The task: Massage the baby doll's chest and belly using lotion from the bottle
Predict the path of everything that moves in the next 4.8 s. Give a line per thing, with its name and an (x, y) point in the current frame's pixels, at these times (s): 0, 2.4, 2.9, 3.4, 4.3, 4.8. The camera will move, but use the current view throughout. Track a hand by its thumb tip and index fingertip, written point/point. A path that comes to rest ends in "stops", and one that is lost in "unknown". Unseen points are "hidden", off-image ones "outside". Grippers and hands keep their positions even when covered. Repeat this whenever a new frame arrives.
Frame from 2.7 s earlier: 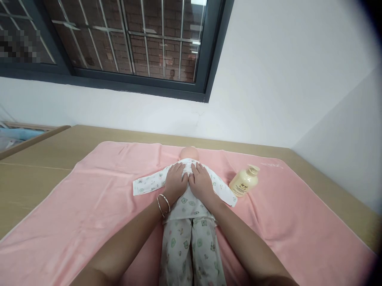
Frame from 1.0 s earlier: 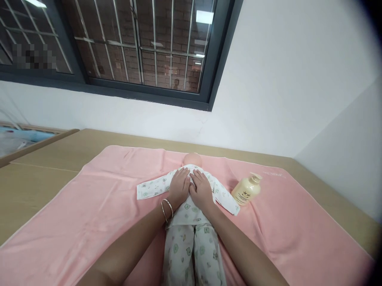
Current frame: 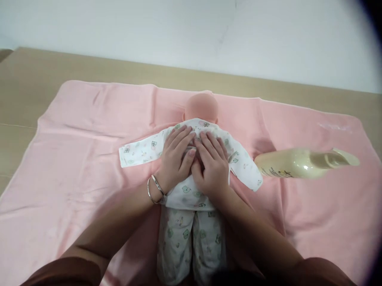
left hand: (193, 152)/(199, 136) (182, 144)/(188, 132) (184, 144)/(189, 133) (273, 136)/(285, 131) (177, 165)/(267, 163) unknown

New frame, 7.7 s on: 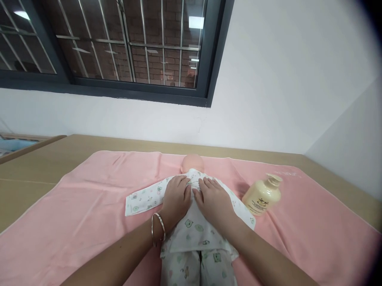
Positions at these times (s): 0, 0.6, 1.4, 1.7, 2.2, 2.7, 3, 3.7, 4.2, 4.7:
left hand: (188, 185)/(191, 182) (190, 186)/(192, 180) (189, 188)/(192, 181) (189, 186)/(189, 175) (192, 191)/(195, 192) (192, 191)/(195, 186) (190, 189)/(190, 179) stops

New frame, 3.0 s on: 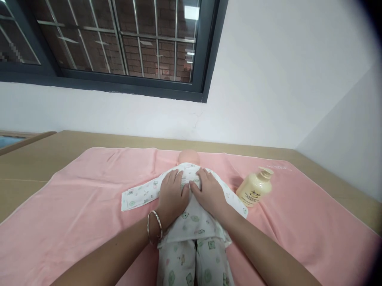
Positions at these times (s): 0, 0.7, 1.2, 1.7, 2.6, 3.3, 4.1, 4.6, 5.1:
left hand: (185, 184)/(185, 174) (184, 185)/(185, 173) (184, 185)/(185, 173) (184, 185)/(184, 173) (186, 187)/(189, 185) (184, 185)/(183, 173) (184, 186)/(183, 173) (186, 187)/(189, 181) (186, 186)/(186, 173)

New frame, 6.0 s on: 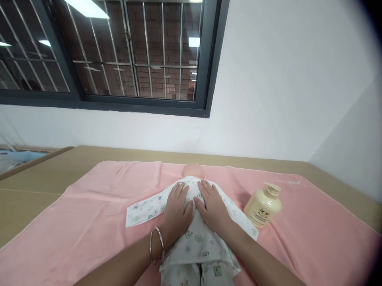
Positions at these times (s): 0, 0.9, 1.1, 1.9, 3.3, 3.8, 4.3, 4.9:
left hand: (188, 201)/(189, 188) (188, 201)/(189, 187) (188, 201)/(189, 188) (189, 202)/(192, 193) (189, 203)/(193, 194) (188, 201)/(188, 187) (188, 200)/(189, 187) (189, 202)/(191, 191)

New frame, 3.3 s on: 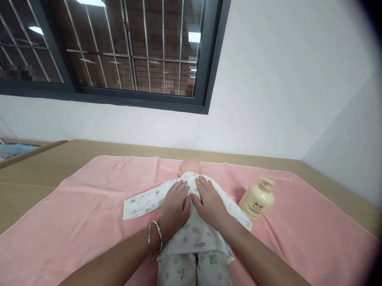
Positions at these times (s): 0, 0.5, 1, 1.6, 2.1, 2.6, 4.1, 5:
left hand: (187, 196)/(191, 188) (185, 194)/(186, 181) (186, 194)/(186, 182) (186, 195)/(188, 185) (186, 196)/(191, 187) (187, 195)/(188, 182) (186, 194)/(188, 181) (189, 198)/(193, 190)

